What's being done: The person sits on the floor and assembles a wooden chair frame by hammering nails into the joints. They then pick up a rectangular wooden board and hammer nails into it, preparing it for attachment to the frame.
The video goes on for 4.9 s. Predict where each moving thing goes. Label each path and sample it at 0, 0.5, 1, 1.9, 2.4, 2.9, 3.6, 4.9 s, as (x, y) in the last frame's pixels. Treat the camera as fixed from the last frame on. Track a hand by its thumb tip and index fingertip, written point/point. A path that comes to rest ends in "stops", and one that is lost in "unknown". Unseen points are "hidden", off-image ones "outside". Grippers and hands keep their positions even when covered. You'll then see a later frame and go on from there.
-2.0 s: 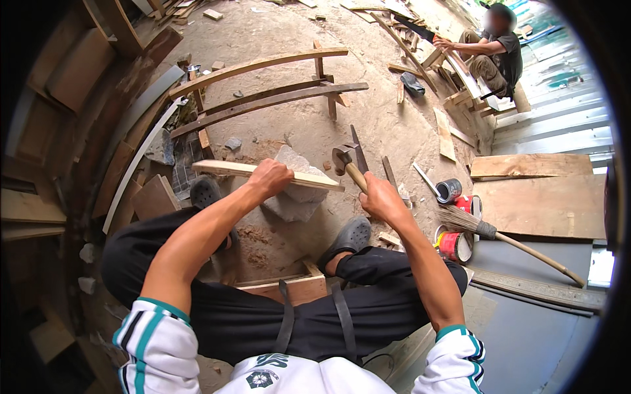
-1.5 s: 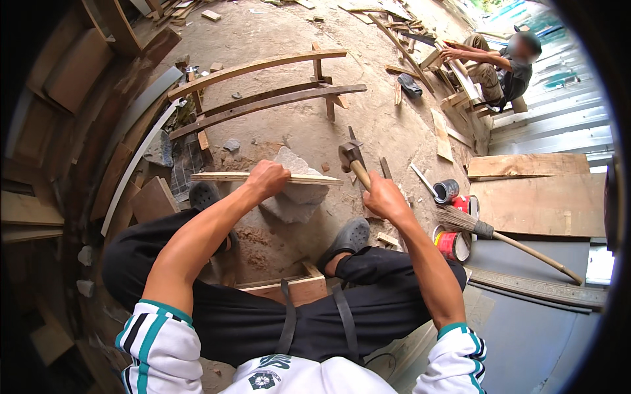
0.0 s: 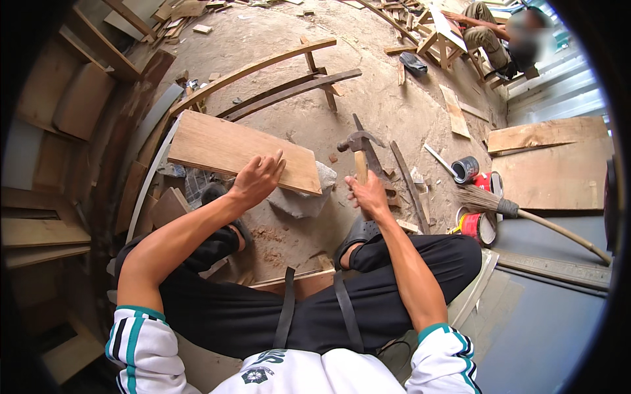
claw hammer with wooden handle: (361, 162) (352, 163) (375, 168) (347, 165) (353, 155) (356, 159) (347, 176) (355, 180)
rectangular plywood board, one pale face: (245, 153) (265, 167) (262, 176) (287, 193) (286, 194) (287, 192) (289, 191) (297, 168)
left hand: (272, 174)/(282, 159) (269, 179)/(283, 166) (286, 170)/(296, 150) (308, 210)/(310, 171) (307, 212)/(312, 171) unknown
right hand: (347, 179)/(355, 180) (331, 171)/(338, 170) (360, 168)/(365, 173) (338, 173)/(345, 175) (343, 164)/(348, 168) (345, 169)/(349, 169) (342, 185)/(347, 187) (361, 204)/(370, 207)

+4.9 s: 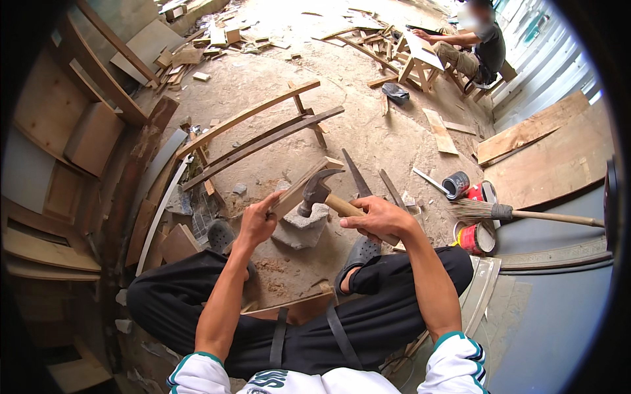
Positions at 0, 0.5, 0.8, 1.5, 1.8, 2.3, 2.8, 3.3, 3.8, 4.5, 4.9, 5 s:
claw hammer with wooden handle: (335, 203) (334, 199) (333, 203) (366, 217) (373, 219) (372, 228) (375, 240) (388, 252) (381, 246) (347, 214) (357, 208) (350, 212)
rectangular plywood board, one pale face: (288, 200) (285, 204) (286, 207) (305, 205) (304, 217) (337, 236) (345, 246) (360, 210) (337, 213) (267, 223) (236, 220) (229, 228)
left hand: (272, 214)/(284, 190) (288, 210)/(288, 196) (294, 207)/(289, 200) (274, 178)/(283, 194) (317, 198)/(329, 202) (341, 213)/(346, 214) (350, 223)/(353, 229) (377, 199)/(379, 208) (312, 177)/(315, 202) (229, 202)/(245, 208) (200, 228)/(219, 214) (204, 231)/(216, 215)
right hand: (342, 223)/(353, 226) (338, 214)/(345, 223) (334, 217)/(343, 226) (367, 230)/(377, 223) (378, 235)/(385, 226) (377, 238)/(380, 231) (384, 249)/(382, 251) (392, 258)/(393, 259) (385, 259)/(389, 255) (358, 224)/(360, 221) (360, 213)/(364, 210) (357, 214)/(361, 211)

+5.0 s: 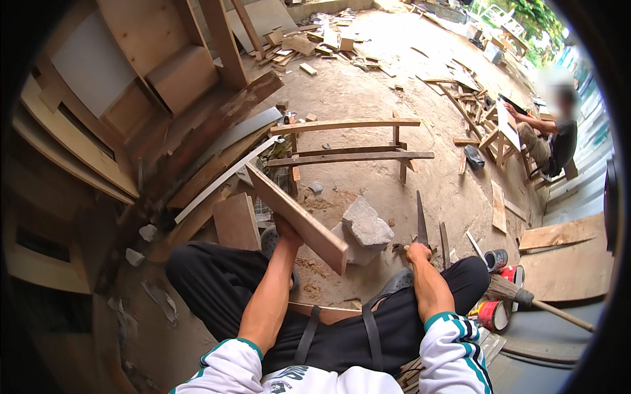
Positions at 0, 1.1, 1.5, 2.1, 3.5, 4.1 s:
rectangular plywood board, one pale face: (298, 217) (255, 209) (371, 174) (377, 176) (293, 172) (367, 168)
rectangular brown plywood board: (235, 223) (235, 223) (235, 223) (235, 223) (234, 226) (266, 177)
left hand: (273, 209)/(290, 200) (317, 206)/(340, 199) (306, 172)/(294, 183) (310, 174)/(307, 184) (226, 227)/(213, 238) (245, 170)/(248, 184)
right hand: (410, 252)/(414, 251) (354, 241)/(351, 257) (429, 207)/(426, 215) (422, 220)/(424, 228) (369, 206)/(376, 213) (407, 195)/(407, 203)

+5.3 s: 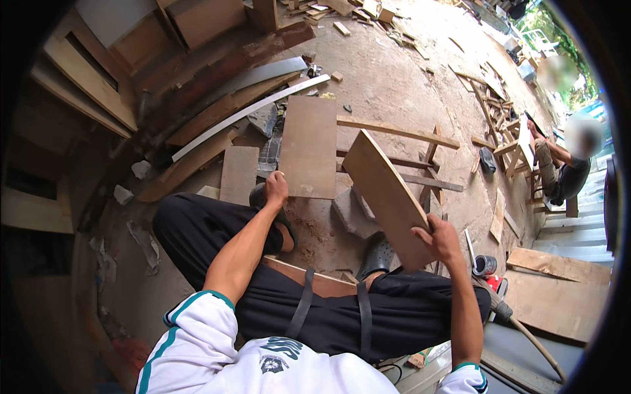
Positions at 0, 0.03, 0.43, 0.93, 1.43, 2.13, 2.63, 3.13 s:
claw hammer with wooden handle: hidden hidden hidden (417, 231) (417, 231) (417, 231) (417, 231) (406, 240)
rectangular plywood board, one pale face: (390, 200) (388, 199) (405, 234) (369, 229) (371, 249) (402, 227) stops
rectangular brown plywood board: (309, 147) (306, 147) (309, 145) (348, 104) (396, 188) (390, 226) (388, 213) (384, 207)
left hand: (279, 170)/(277, 175) (273, 171)/(273, 176) (285, 171)/(280, 176) (301, 94)/(288, 98) (411, 126)/(387, 122) (431, 172)/(435, 142) (378, 211)/(373, 198) (379, 209)/(375, 192)
right hand: (415, 230)/(428, 226) (415, 229)/(430, 224) (405, 251)/(417, 239) (352, 233)/(358, 235) (357, 232)/(362, 234) (385, 221)/(362, 231) (388, 225)/(389, 223) (407, 246)/(409, 246)

